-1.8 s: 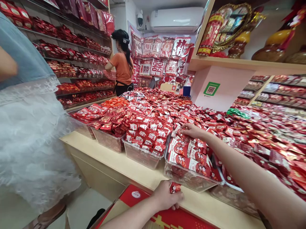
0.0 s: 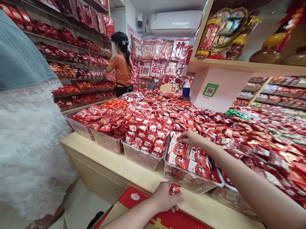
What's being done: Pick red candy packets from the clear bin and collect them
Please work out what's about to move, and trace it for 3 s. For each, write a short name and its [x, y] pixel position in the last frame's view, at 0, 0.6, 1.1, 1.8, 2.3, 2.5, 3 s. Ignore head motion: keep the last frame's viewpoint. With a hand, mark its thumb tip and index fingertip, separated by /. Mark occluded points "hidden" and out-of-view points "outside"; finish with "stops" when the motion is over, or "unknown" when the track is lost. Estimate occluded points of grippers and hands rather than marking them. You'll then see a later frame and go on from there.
right hand: [180, 141]/[180, 143] [177, 133]/[175, 133] [179, 135]/[177, 135] [182, 141]/[179, 140] [178, 143]/[175, 144] [181, 140]/[177, 141] [183, 153]/[183, 147]

